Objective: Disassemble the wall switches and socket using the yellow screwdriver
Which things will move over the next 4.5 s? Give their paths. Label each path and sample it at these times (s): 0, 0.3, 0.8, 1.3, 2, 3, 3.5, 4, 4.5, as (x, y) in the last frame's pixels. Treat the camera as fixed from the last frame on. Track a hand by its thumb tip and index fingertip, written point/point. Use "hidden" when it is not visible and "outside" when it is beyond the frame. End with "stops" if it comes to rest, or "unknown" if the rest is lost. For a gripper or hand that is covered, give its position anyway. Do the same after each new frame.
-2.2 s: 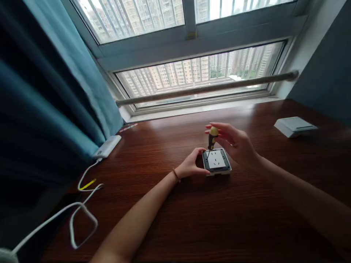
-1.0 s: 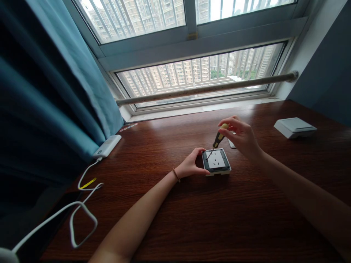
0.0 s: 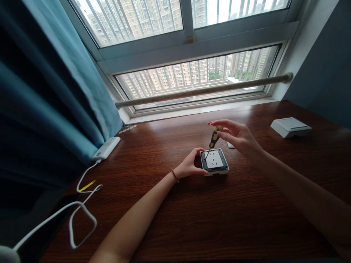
yellow and black screwdriver: (214, 140) (213, 139) (235, 139) (233, 166) stops
left hand: (208, 175)/(207, 150) (206, 164)/(205, 159) (206, 160)/(206, 162) (206, 158)/(206, 162) (206, 156)/(205, 160) (206, 157)/(205, 160) (206, 154)/(205, 156) (206, 157)/(205, 160) (205, 157)/(204, 161)
right hand: (217, 134)/(212, 125) (217, 134)/(214, 119) (236, 123)/(234, 112) (220, 170)/(223, 158) stops

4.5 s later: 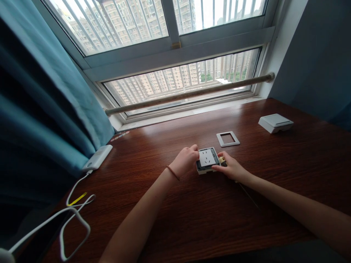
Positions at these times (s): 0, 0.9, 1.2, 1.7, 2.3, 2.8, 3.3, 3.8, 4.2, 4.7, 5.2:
yellow and black screwdriver: (225, 164) (225, 165) (224, 164) (220, 157) (220, 159) (221, 160) (222, 160) (222, 160) (246, 154) (228, 135) (224, 137)
white socket back box: (207, 168) (207, 165) (207, 165) (207, 168) (207, 171) (208, 171) (208, 171) (208, 171) (213, 171) stops
left hand: (197, 158)/(197, 162) (197, 156)/(198, 159) (195, 155)/(197, 157) (198, 157)/(198, 158) (191, 153)/(194, 155) (198, 160)/(197, 164) (205, 179)/(200, 155) (209, 178)/(204, 149) (212, 180)/(209, 153) (212, 182)/(210, 153) (212, 179)/(210, 152)
right hand: (214, 167)/(216, 159) (215, 167)/(217, 161) (214, 167)/(216, 158) (214, 171)/(209, 145) (215, 174)/(209, 150) (215, 174)/(209, 150) (216, 176)/(209, 149) (217, 177)/(210, 148) (237, 134)/(238, 141) (223, 119)/(227, 123) (218, 131)/(224, 127)

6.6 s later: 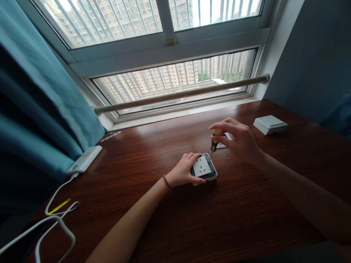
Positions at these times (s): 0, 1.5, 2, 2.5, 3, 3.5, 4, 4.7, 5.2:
right hand: (214, 138)/(210, 128) (216, 136)/(212, 129) (217, 135)/(212, 125) (219, 131)/(211, 121) (218, 132)/(210, 121) (219, 133)/(212, 121) (219, 132)/(211, 121) (215, 139)/(210, 126) (214, 139)/(213, 126)

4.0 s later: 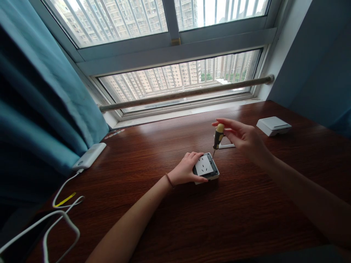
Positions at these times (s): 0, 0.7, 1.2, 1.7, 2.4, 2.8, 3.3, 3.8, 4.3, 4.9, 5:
right hand: (222, 131)/(215, 120) (219, 138)/(214, 125) (217, 138)/(217, 125) (215, 139)/(216, 125) (217, 137)/(219, 122) (216, 139)/(217, 126) (219, 137)/(216, 122) stops

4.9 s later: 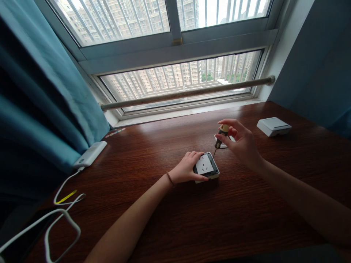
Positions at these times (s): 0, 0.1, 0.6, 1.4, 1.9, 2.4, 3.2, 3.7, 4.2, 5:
yellow and black screwdriver: (219, 141) (219, 139) (218, 139) (219, 148) (217, 155) (219, 148) (219, 145) (216, 150) (211, 161) (210, 161)
white socket back box: (210, 175) (210, 175) (210, 175) (210, 175) (210, 175) (210, 175) (204, 176) (204, 176) (204, 176) (202, 178)
small metal screw: hidden hidden hidden hidden hidden (209, 156) hidden hidden hidden (155, 149)
left hand: (208, 182)/(207, 154) (208, 182)/(207, 153) (208, 182)/(207, 154) (208, 182)/(207, 154) (207, 182)/(207, 154) (208, 179)/(205, 150) (160, 148)/(159, 149) (157, 149)/(155, 150) (161, 146)/(155, 146) (196, 186)/(197, 155)
right hand: (218, 136)/(219, 124) (220, 136)/(220, 121) (218, 140)/(219, 122) (213, 157)/(213, 156) (214, 163)/(213, 163) (211, 156)/(210, 155) (209, 151)/(208, 149) (208, 156)/(208, 154) (212, 181)/(200, 154) (211, 179)/(199, 155)

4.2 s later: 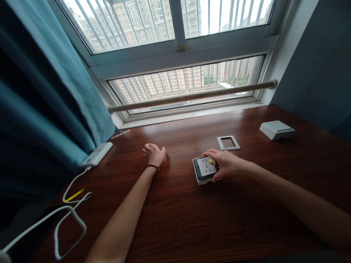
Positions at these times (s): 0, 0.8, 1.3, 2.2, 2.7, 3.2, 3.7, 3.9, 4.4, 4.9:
yellow and black screwdriver: (214, 163) (213, 163) (217, 154) (214, 162) (213, 163) (215, 162) (214, 163) (215, 163) (225, 149) (255, 207)
grey and white socket module: (206, 167) (206, 167) (208, 153) (207, 161) (206, 164) (207, 161) (207, 163) (207, 162) (215, 149) (229, 170)
small metal screw: hidden hidden hidden (199, 161) (200, 157) hidden hidden hidden hidden (160, 153)
left hand: (165, 147)/(159, 147) (199, 188)/(200, 157) (196, 153)/(201, 154) (200, 159)/(200, 157) (198, 155)/(198, 153) (163, 149)/(162, 149) (162, 150)/(158, 147) (162, 149)/(158, 151) (169, 146)/(166, 144) (224, 180)/(219, 170)
right hand: (215, 183)/(203, 156) (214, 181)/(202, 156) (212, 167)/(206, 142) (212, 176)/(204, 151) (211, 178)/(203, 154) (212, 177)/(205, 152) (212, 178)/(205, 153) (212, 178)/(205, 153) (218, 164)/(213, 139) (240, 175)/(236, 181)

